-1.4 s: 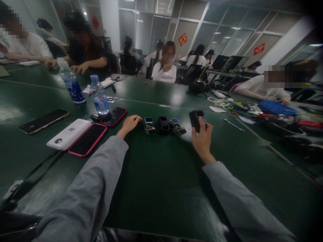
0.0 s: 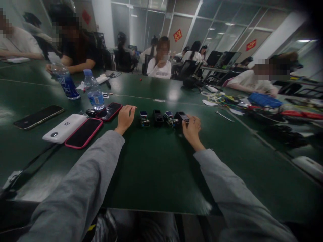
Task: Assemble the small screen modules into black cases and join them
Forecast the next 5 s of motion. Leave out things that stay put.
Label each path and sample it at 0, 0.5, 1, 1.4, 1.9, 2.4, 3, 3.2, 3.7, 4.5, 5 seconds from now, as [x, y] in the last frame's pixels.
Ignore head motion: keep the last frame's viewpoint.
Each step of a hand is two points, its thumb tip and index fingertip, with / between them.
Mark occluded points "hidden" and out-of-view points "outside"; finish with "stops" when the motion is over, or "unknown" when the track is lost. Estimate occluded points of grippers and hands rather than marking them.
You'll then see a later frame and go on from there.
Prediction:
small screen module on circuit board: [144, 119] [143, 114] [142, 113] [142, 114] [142, 114] [142, 114] [129, 110] [129, 111] [127, 113] stops
black plastic case: [158, 118] [158, 118] [158, 118] [158, 117] [151, 116] [154, 116] [153, 117] [153, 117] [146, 112] stops
small screen module on circuit board: [170, 119] [170, 119] [170, 119] [170, 119] [169, 117] [162, 116] [161, 117] [161, 117] [160, 116] stops
black plastic case: [182, 120] [182, 120] [181, 119] [180, 115] [180, 115] [180, 115] [180, 115] [180, 115] [180, 115] [175, 117] [167, 115]
left hand: [135, 108]/[137, 109] [150, 126]/[154, 117] [151, 123]/[154, 118] [156, 128]/[161, 120] [152, 124]/[156, 119] [152, 123]/[156, 118] [137, 113]/[137, 114] [141, 115]/[142, 115] [151, 122]/[153, 116] [148, 119]/[150, 117] [147, 118]/[150, 116]
right hand: [184, 122]/[188, 115] [183, 123]/[185, 116] [182, 123]/[183, 114] [176, 122]/[177, 113] [169, 126]/[168, 117] [163, 124]/[163, 114] [168, 120]/[168, 114] [167, 121]/[166, 113] [163, 124]/[160, 118] [170, 117]/[171, 108] [166, 120]/[165, 111]

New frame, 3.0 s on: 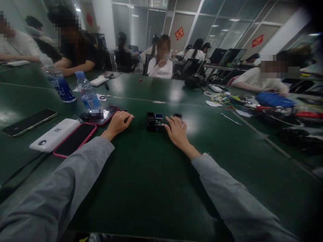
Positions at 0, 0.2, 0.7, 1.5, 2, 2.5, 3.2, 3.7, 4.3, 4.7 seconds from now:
black plastic case: [150, 122] [150, 122] [143, 116] stops
black plastic case: [178, 118] [178, 118] [178, 118] [174, 122] [165, 120] [166, 117] stops
left hand: [133, 117]/[134, 118] [137, 120]/[138, 119] [148, 128]/[150, 121] [144, 124]/[147, 121] [143, 123]/[146, 121] stops
right hand: [167, 125]/[166, 118] [165, 126]/[164, 117] [161, 130]/[158, 122] [168, 122]/[169, 111] [164, 125]/[163, 115] [159, 129]/[155, 121] [161, 128]/[158, 124] stops

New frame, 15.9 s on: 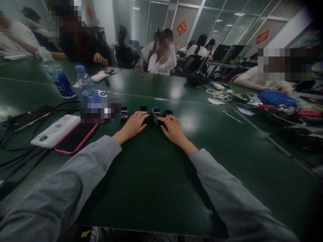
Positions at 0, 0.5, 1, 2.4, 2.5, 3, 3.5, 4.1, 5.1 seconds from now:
left hand: [146, 124]/[149, 115] [146, 124]/[149, 115] [148, 126]/[150, 116] [131, 110]/[135, 108] [130, 109]/[133, 108] [129, 110]/[133, 107] [130, 111]/[131, 105] [131, 112]/[133, 107] [133, 114]/[136, 111]
right hand: [163, 126]/[159, 119] [163, 126]/[159, 119] [166, 123]/[165, 113] [166, 124]/[164, 116] [165, 124]/[164, 116] [165, 125]/[164, 117] [167, 124]/[165, 117] [170, 123]/[170, 114] [170, 123]/[170, 114]

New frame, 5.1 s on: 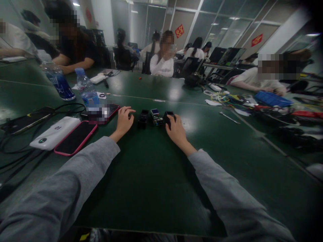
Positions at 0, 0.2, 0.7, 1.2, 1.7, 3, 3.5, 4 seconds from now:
small screen module on circuit board: [130, 116] [134, 118] [136, 119] [137, 119] [137, 119] [133, 119] stops
black plastic case: [169, 118] [169, 118] [168, 118] [168, 120] [167, 119] hidden [294, 178] hidden
left hand: [132, 115]/[135, 112] [135, 117]/[139, 115] [138, 119]/[142, 117] [138, 119]/[141, 116] [138, 119]/[142, 116] [131, 109]/[134, 109] stops

